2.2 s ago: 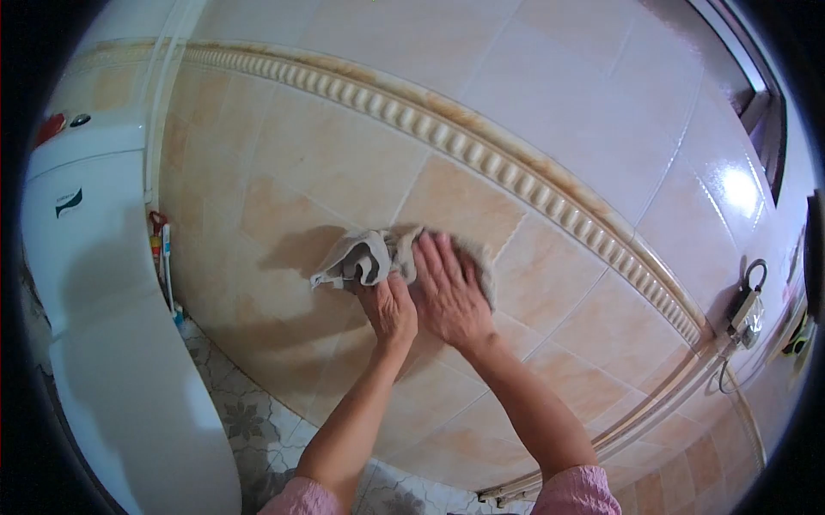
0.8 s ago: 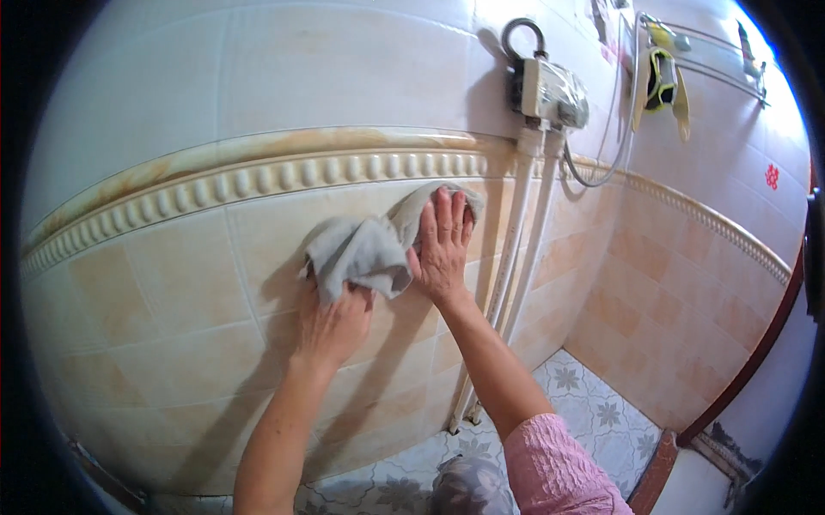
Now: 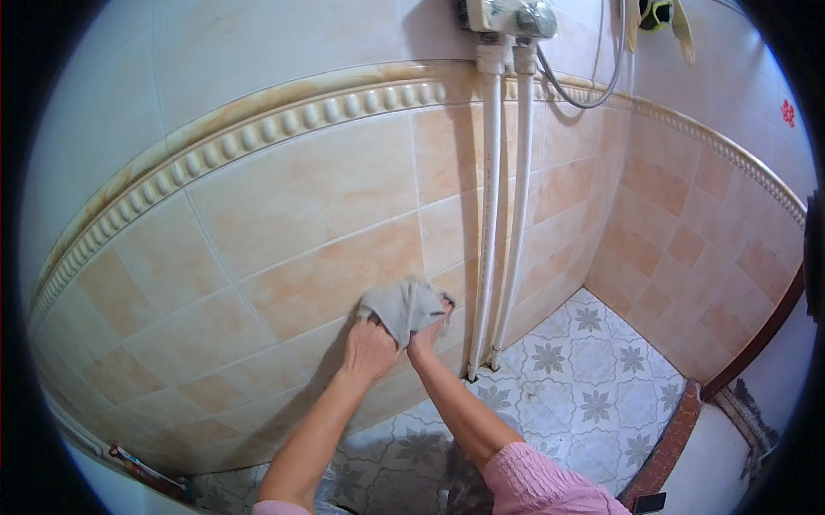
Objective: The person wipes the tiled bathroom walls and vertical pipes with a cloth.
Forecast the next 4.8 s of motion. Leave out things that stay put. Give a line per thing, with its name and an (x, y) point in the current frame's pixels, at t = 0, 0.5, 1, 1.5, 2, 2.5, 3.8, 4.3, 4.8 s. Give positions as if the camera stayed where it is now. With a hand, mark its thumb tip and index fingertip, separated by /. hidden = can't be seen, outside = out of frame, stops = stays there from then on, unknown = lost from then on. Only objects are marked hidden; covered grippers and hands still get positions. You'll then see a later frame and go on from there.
gray cleaning cloth: (407, 306) (451, 215) (462, 304) (367, 352) (315, 371) (307, 409) (385, 406) (366, 418) (275, 380)
left hand: (399, 343)/(401, 319) (461, 238)/(458, 214) (459, 320)/(461, 300) (368, 372)/(368, 349) (341, 382)/(319, 362) (330, 405)/(310, 394) (386, 401)/(372, 397) (366, 415)/(357, 415) (289, 390)/(274, 385)
right hand: (410, 298)/(444, 290) (450, 286)/(451, 277) (477, 305)/(461, 301) (384, 345)/(377, 343) (344, 374)/(348, 352) (326, 400)/(330, 394) (405, 393)/(402, 394) (375, 411)/(370, 417) (299, 378)/(304, 370)

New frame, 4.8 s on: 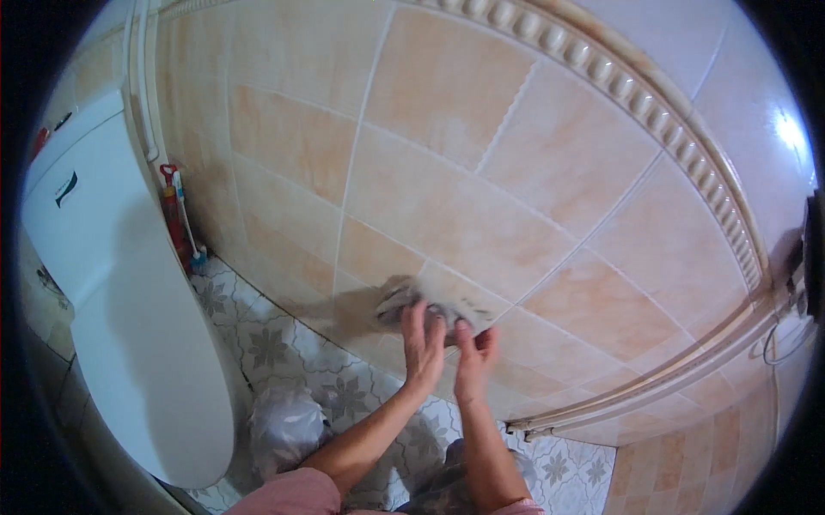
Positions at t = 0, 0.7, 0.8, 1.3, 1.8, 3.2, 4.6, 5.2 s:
gray cleaning cloth: (433, 303) (475, 255) (491, 236) (471, 169) (401, 154) (539, 222) (683, 246) (578, 327)
left hand: (438, 323)/(424, 302) (488, 280)/(493, 246) (509, 264)/(514, 225) (469, 193)/(465, 162) (383, 166)/(362, 137) (545, 265)/(565, 232) (667, 282)/(715, 271) (557, 334)/(590, 338)
right hand: (461, 325)/(467, 322) (492, 298)/(505, 279) (517, 278)/(531, 256) (499, 226)/(498, 191) (436, 174)/(421, 131) (557, 265)/(575, 244) (683, 289)/(709, 267) (585, 345)/(623, 343)

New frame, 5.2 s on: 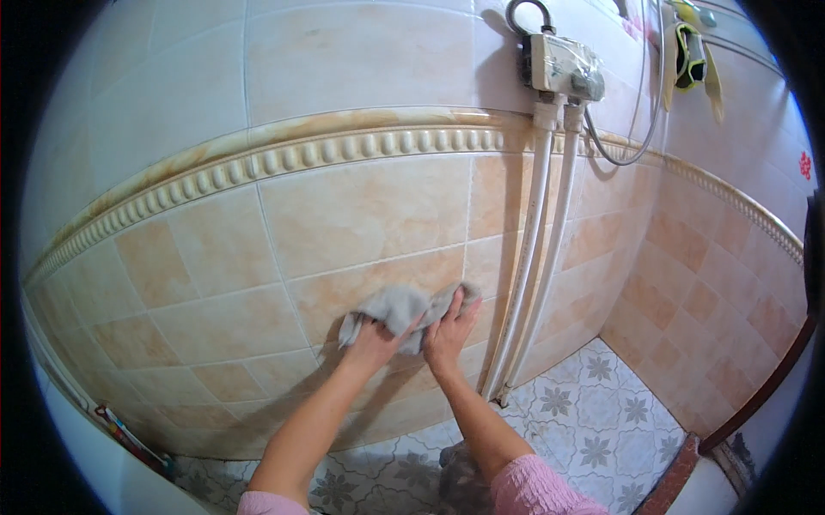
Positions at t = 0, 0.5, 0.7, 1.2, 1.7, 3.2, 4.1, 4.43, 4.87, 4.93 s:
gray cleaning cloth: (407, 312) (454, 315) (464, 316) (320, 382) (339, 380) (222, 376) (147, 329) (143, 353) (126, 343) (136, 359)
left hand: (395, 332)/(420, 313) (448, 324)/(471, 308) (460, 333)/(467, 322) (320, 399)/(318, 378) (353, 392)/(349, 372) (240, 375)/(228, 388) (170, 353)/(156, 347) (157, 374)/(150, 369) (133, 353)/(127, 354) (147, 366)/(144, 369)
right hand: (434, 317)/(461, 289) (471, 330)/(505, 319) (469, 336)/(484, 336) (347, 390)/(358, 385) (364, 392)/(370, 367) (235, 388)/(218, 377) (146, 318)/(126, 303) (149, 354)/(136, 350) (129, 343)/(112, 331) (140, 359)/(127, 349)

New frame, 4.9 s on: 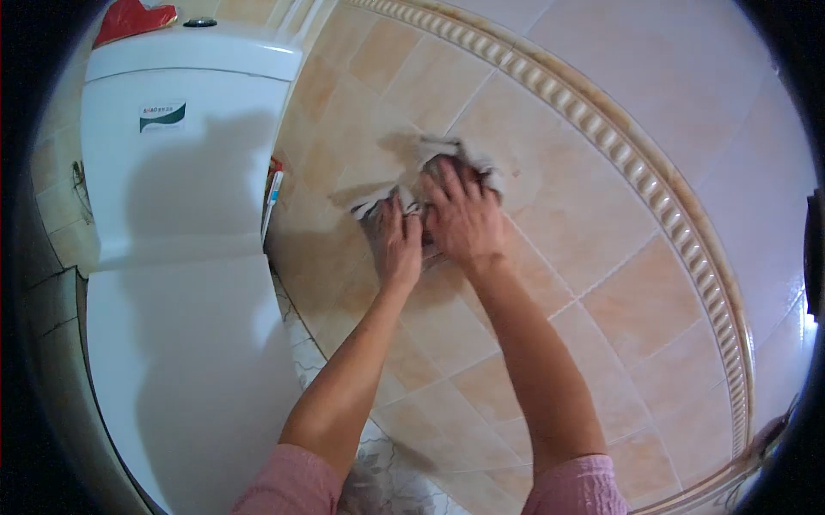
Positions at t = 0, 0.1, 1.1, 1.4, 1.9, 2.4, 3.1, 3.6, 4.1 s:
gray cleaning cloth: (420, 201) (397, 216) (576, 357) (649, 334) (577, 438) (595, 449) (590, 479) (617, 483) (691, 443)
left hand: (411, 216)/(392, 198) (395, 233)/(377, 221) (563, 381)/(575, 348) (629, 359)/(635, 318) (563, 454)/(589, 443) (588, 463)/(607, 453) (564, 486)/(584, 478) (601, 491)/(611, 489) (690, 446)/(716, 434)
right hand: (433, 213)/(431, 179) (413, 232)/(411, 204) (563, 389)/(584, 367) (662, 343)/(689, 316) (563, 453)/(587, 442) (586, 462)/(611, 452) (588, 482)/(610, 479) (610, 487)/(631, 490) (667, 464)/(687, 458)

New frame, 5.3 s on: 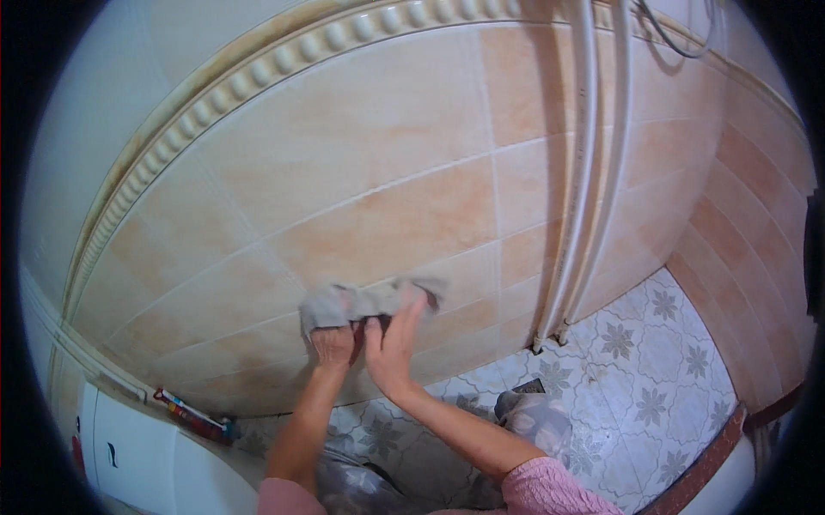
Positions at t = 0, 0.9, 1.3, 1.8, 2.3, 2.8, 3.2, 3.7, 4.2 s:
gray cleaning cloth: (369, 304) (340, 337) (439, 324) (419, 348) (482, 319) (567, 217) (524, 299) (519, 324) (453, 364)
left hand: (360, 314)/(347, 292) (347, 334)/(310, 338) (426, 324)/(422, 316) (408, 345)/(409, 338) (478, 310)/(482, 305) (556, 227)/(561, 193) (517, 313)/(534, 296) (512, 336)/(521, 328) (443, 380)/(448, 367)
right hand: (386, 312)/(420, 290) (369, 352)/(364, 338) (439, 329)/(456, 309) (429, 357)/(445, 335) (504, 305)/(506, 297) (557, 250)/(587, 239) (487, 317)/(497, 310) (490, 333)/(493, 332) (484, 363)/(487, 358)

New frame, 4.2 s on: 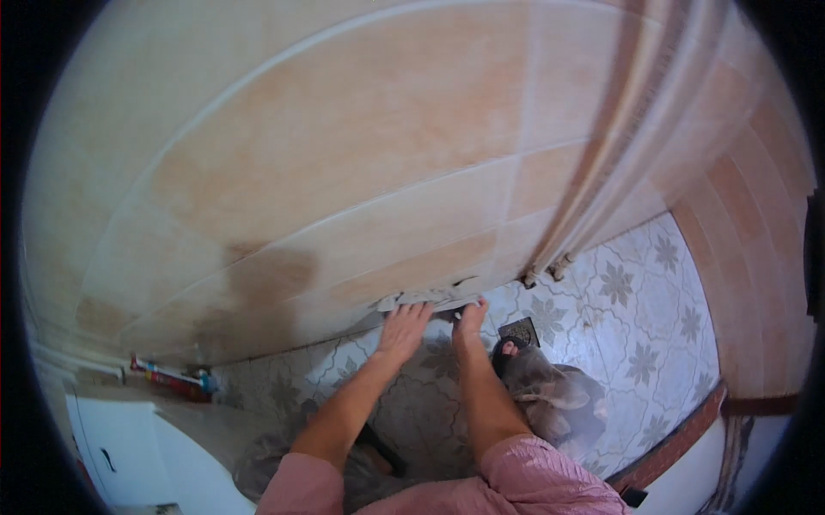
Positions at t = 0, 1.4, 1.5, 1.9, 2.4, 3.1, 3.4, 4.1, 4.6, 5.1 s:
gray cleaning cloth: (429, 300) (362, 329) (337, 331) (335, 332) (288, 336) (274, 347) (291, 347) (265, 329) (204, 214) (271, 204)
left hand: (417, 323)/(424, 307) (351, 334)/(344, 331) (325, 335)/(319, 334) (319, 332)/(318, 329) (285, 342)/(272, 347) (259, 349)/(261, 352) (276, 353)/(287, 345) (251, 328)/(249, 331) (183, 236)/(150, 242) (292, 227)/(273, 195)
right hand: (464, 298)/(467, 290) (369, 321)/(359, 320) (354, 323)/(344, 323) (340, 323)/(330, 323) (296, 340)/(293, 341) (288, 349)/(290, 352) (292, 351)/(298, 354) (288, 338)/(289, 338) (304, 194)/(301, 153) (342, 221)/(305, 199)

